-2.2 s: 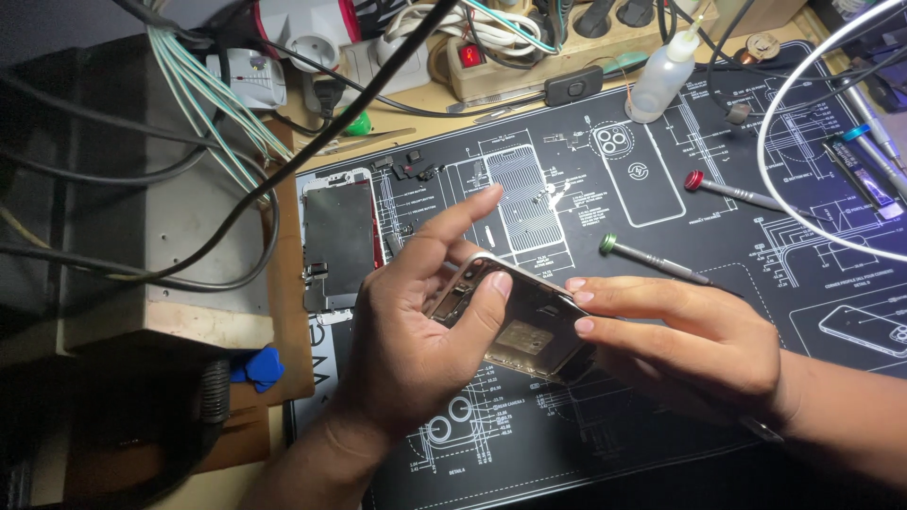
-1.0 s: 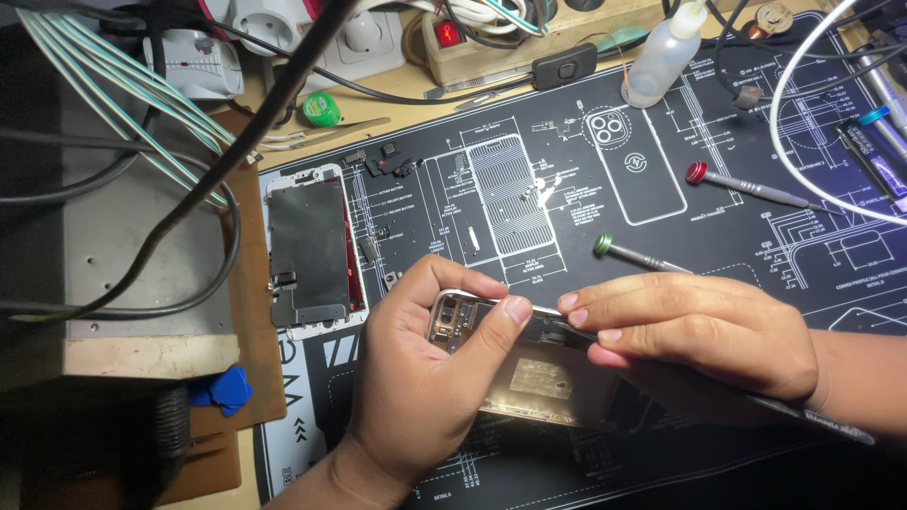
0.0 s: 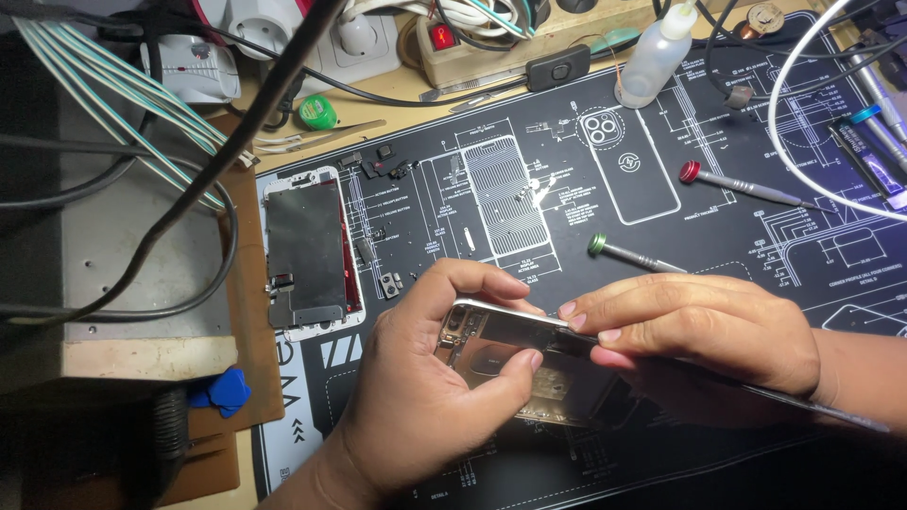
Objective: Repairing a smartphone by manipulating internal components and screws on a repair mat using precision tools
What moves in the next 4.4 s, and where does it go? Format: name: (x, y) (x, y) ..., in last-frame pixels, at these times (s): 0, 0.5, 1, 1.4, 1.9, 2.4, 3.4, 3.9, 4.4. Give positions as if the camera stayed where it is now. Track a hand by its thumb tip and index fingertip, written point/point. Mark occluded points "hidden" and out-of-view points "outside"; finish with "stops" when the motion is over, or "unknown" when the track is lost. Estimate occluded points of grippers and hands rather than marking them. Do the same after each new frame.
black precision tweezers: (720, 378) (722, 390) (716, 421) (742, 409) (708, 436) (751, 385) (728, 383) (696, 410) (708, 379)
left hand: (531, 354)/(518, 296) (537, 351)/(515, 316) (540, 354)/(518, 319) (545, 364)/(525, 332) (541, 362)/(527, 329) (544, 358)/(517, 322) (544, 350)/(517, 319) (538, 337)/(504, 305) (534, 338)/(508, 300)
right hand: (601, 369)/(609, 352) (606, 371)/(615, 358) (615, 390)/(604, 359) (644, 395)/(633, 369) (684, 399)/(611, 374) (648, 368)/(643, 348) (631, 364)/(599, 343) (648, 370)/(589, 333) (600, 344)/(582, 315)

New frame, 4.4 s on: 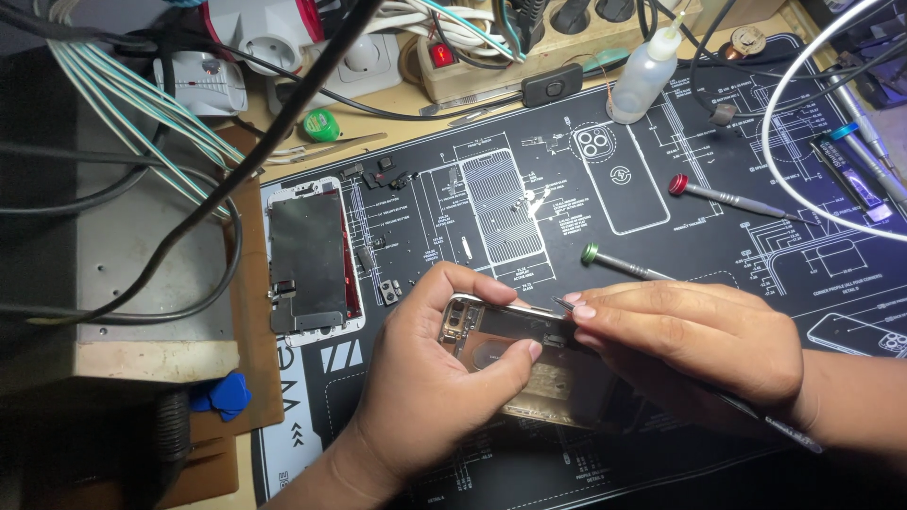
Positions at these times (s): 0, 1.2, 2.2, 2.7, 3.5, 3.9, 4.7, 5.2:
opened gold smartphone housing: (543, 364) (561, 394) (560, 385) (555, 374) (551, 373) (547, 371) (552, 371) (554, 377)
black precision tweezers: (694, 380) (680, 316) (693, 221) (750, 301) (700, 322) (669, 358) (692, 285) (687, 375)
left hand: (530, 342)/(505, 305) (532, 376)/(530, 327) (535, 359)/(525, 293) (522, 329)/(528, 279) (514, 327)/(521, 273) (514, 327)/(523, 277) (524, 331)/(517, 299) (529, 340)/(536, 313)
right hand: (592, 347)/(575, 319) (595, 329)/(562, 332) (688, 232)/(695, 223) (745, 304)/(653, 307) (606, 326)/(593, 313) (616, 351)/(589, 329) (612, 308)/(601, 290) (633, 372)/(602, 344)

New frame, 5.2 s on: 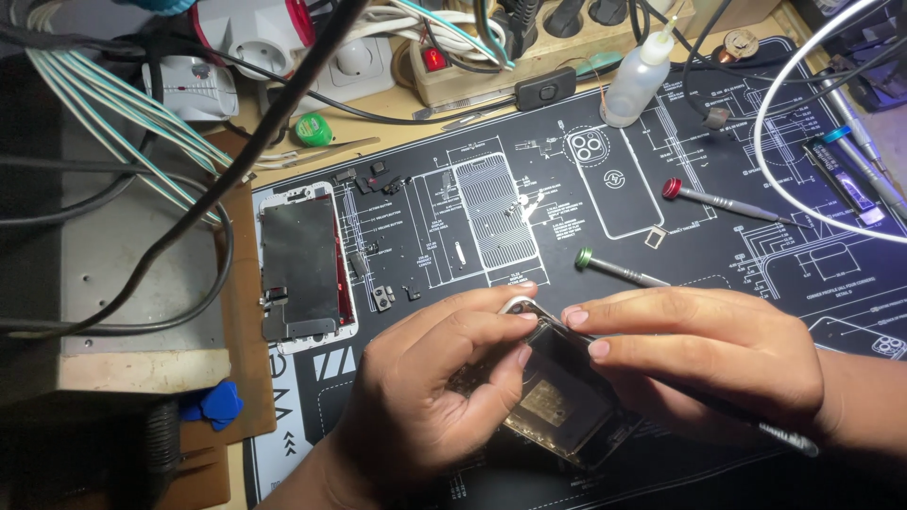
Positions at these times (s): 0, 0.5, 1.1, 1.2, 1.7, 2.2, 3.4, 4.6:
black precision tweezers: (680, 384) (676, 325) (667, 320) (688, 326) (694, 399) (679, 393) (660, 360) (672, 336)
left hand: (522, 349)/(529, 322) (519, 357)/(526, 334) (519, 357)/(522, 337) (527, 365)/(523, 342) (529, 364)/(527, 345) (527, 367)/(526, 349) (519, 347)/(511, 327) (507, 330)/(502, 302)
right hand: (627, 380)/(595, 353) (613, 344)/(601, 328) (617, 340)/(590, 323) (644, 339)/(614, 323) (619, 407)/(606, 351) (609, 405)/(593, 357) (608, 388)/(578, 346) (626, 348)/(596, 320)

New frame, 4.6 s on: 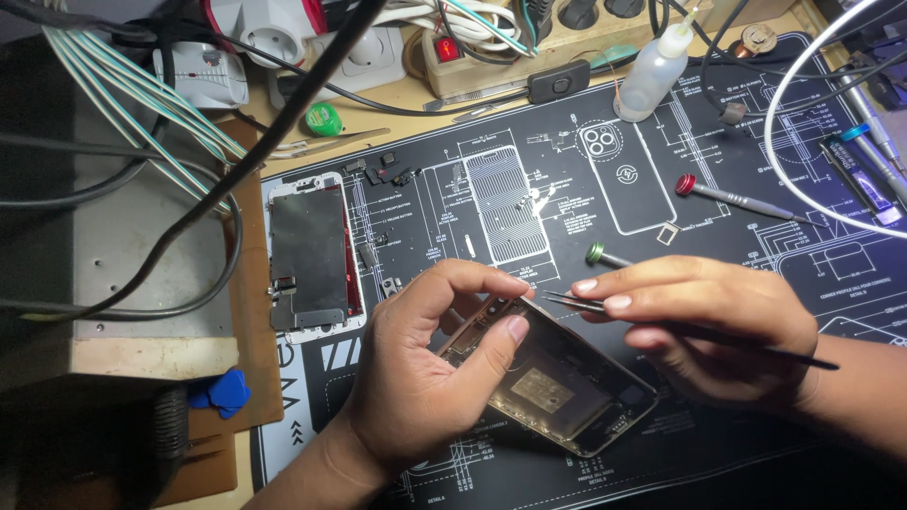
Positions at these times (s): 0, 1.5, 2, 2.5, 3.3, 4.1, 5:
opened gold smartphone housing: (547, 373) (551, 385) (543, 388) (546, 388) stops
black precision tweezers: (689, 330) (635, 329) (647, 292) (740, 218) (771, 243) stops
green-capped screwdriver: (612, 259) (612, 259) (612, 259) (612, 259) (612, 259) (589, 217) (558, 221)
red-capped screwdriver: (745, 203) (745, 203) (745, 203) (745, 203) (715, 173) (759, 173) (759, 173)
left hand: (520, 321)/(516, 293) (534, 360)/(531, 350) (527, 362)/(517, 346) (531, 363)/(512, 347) (499, 382)/(480, 340) (481, 449)/(464, 389) (475, 322)/(474, 305)
right hand: (640, 342)/(610, 313) (589, 350)/(648, 348) (625, 320)/(629, 308) (757, 230)/(730, 215) (725, 223)/(733, 218) (582, 239)/(586, 187) (553, 229)/(581, 144)

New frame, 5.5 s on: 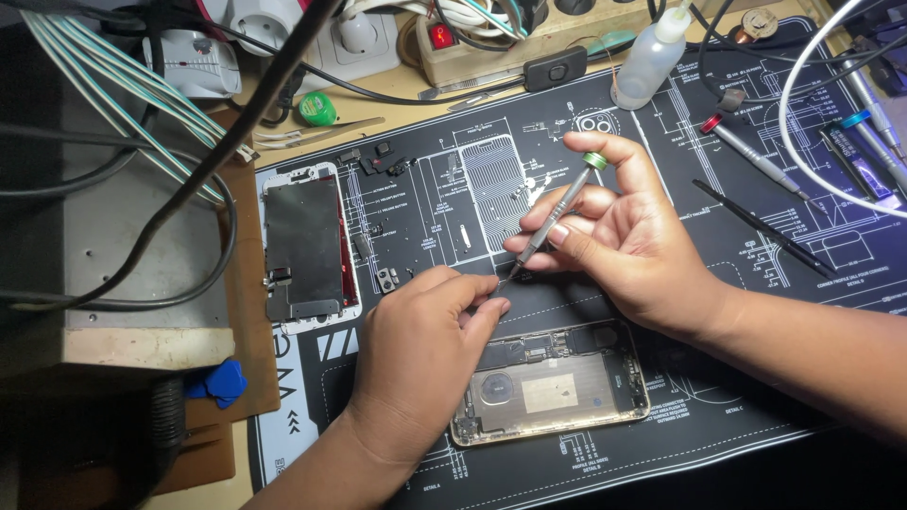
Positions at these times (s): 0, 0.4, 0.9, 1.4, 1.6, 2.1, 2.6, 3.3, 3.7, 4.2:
green-capped screwdriver: (551, 218) (552, 218) (551, 220) (551, 222) (552, 222) (552, 221) (606, 217) (639, 218) (634, 210) (637, 202)
left hand: (500, 306)/(496, 283) (499, 302)/(492, 299) (499, 302)/(487, 305) (500, 302)/(493, 294) (501, 299)/(493, 300) (500, 300)/(492, 299) (498, 307)/(496, 299) (533, 338)/(532, 338) stops
right hand: (553, 231)/(568, 147) (556, 232)/(569, 145) (553, 233)/(567, 148) (552, 234)/(567, 148) (554, 234)/(566, 148) (552, 235)/(564, 149) (601, 239)/(642, 133) (639, 233)/(673, 138) (631, 223)/(673, 131) (635, 214)/(680, 134)

